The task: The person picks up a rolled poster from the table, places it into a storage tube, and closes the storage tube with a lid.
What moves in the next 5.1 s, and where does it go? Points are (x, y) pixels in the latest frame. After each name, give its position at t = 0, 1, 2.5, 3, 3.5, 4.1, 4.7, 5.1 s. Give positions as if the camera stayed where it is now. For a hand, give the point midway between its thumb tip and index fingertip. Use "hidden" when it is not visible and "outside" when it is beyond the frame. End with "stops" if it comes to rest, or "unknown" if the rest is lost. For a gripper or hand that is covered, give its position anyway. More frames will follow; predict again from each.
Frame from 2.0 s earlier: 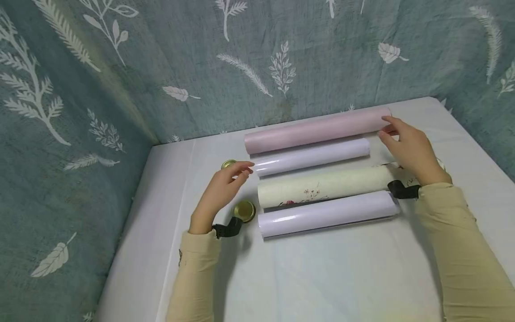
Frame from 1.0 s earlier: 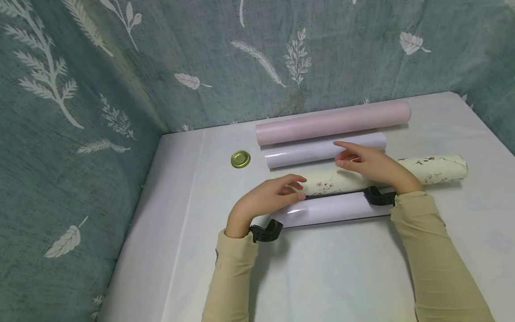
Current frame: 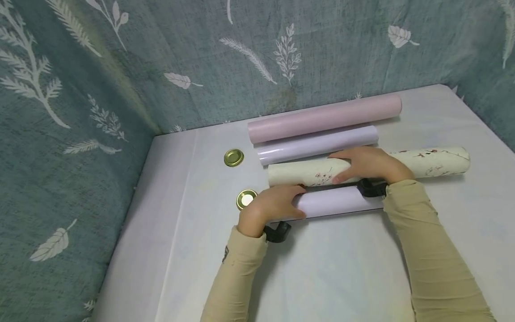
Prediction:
rolled lavender-white poster: (328, 202) (309, 193) (257, 190) (252, 188) (243, 186) (242, 176) (238, 172) (228, 172)
cream floral storage tube: (368, 168) (378, 167) (369, 171) (369, 170) (371, 166) (373, 159) (376, 158) (378, 156)
left hand: (299, 205) (254, 187) (204, 160) (204, 161) (196, 160) (196, 160) (191, 163) (180, 164)
right hand: (323, 169) (331, 166) (309, 174) (310, 175) (312, 171) (313, 158) (316, 155) (317, 153)

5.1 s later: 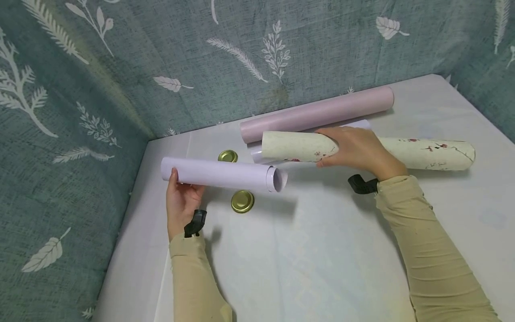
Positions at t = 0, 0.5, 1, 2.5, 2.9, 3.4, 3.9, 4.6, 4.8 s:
rolled lavender-white poster: (220, 174) (208, 164) (211, 159) (214, 163) (212, 165) (215, 170) (221, 175) stops
cream floral storage tube: (368, 151) (367, 152) (364, 149) (359, 151) (360, 153) (358, 158) stops
left hand: (172, 168) (167, 174) (170, 177) (168, 171) (170, 169) (161, 169) (171, 172) stops
right hand: (308, 151) (308, 151) (306, 150) (303, 153) (303, 157) (300, 166) (299, 170) (296, 167) (296, 168)

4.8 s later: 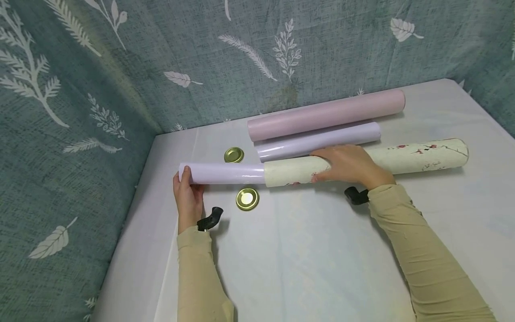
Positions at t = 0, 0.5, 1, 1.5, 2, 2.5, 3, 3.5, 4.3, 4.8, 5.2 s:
rolled lavender-white poster: (230, 174) (230, 174) (231, 174) (232, 174) (234, 174) (236, 174) (237, 174) (239, 175) (241, 176) stops
left hand: (181, 166) (183, 165) (185, 165) (189, 164) (196, 165) (201, 166) (205, 166) (209, 167) (213, 168) (217, 169) (221, 171)

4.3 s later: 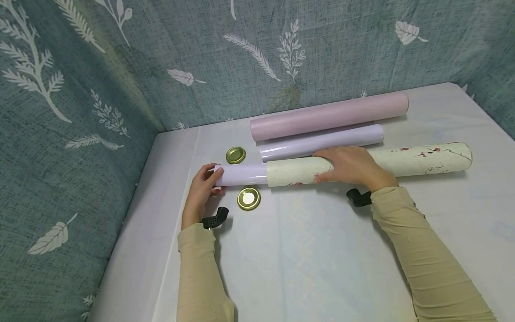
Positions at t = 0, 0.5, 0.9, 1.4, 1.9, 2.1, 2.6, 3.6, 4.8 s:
rolled lavender-white poster: (243, 175) (244, 174) (246, 175) (247, 174) (248, 175) (249, 176) (250, 175) (252, 176) (256, 175)
left hand: (215, 167) (219, 169) (223, 171) (228, 174) (230, 174) (232, 175) (232, 171) (237, 174) (245, 173)

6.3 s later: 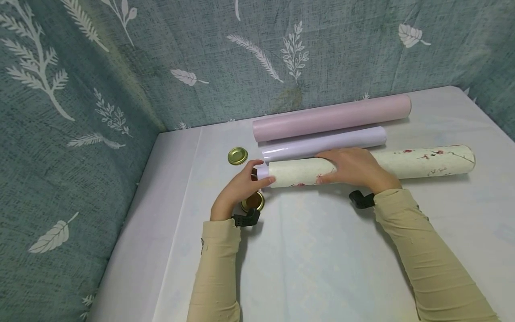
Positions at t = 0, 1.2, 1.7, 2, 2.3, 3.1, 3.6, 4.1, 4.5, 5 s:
round gold lid: (253, 201) (253, 201) (253, 201) (253, 201) (253, 201) (253, 201) (252, 197) (253, 186) stops
left hand: (262, 170) (267, 176) (268, 176) (269, 176) (269, 176) (256, 182) (247, 184) (241, 177) (246, 178) (249, 182)

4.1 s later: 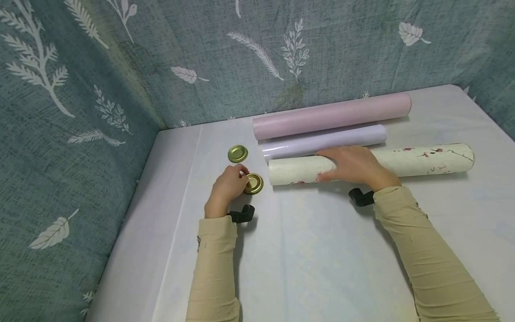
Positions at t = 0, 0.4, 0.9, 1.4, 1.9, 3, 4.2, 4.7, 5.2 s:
round gold lid: (253, 183) (253, 183) (252, 182) (252, 172) (247, 171) (256, 168) (261, 173) stops
left hand: (241, 175) (246, 176) (249, 180) (250, 171) (248, 172) (253, 165) (259, 168) stops

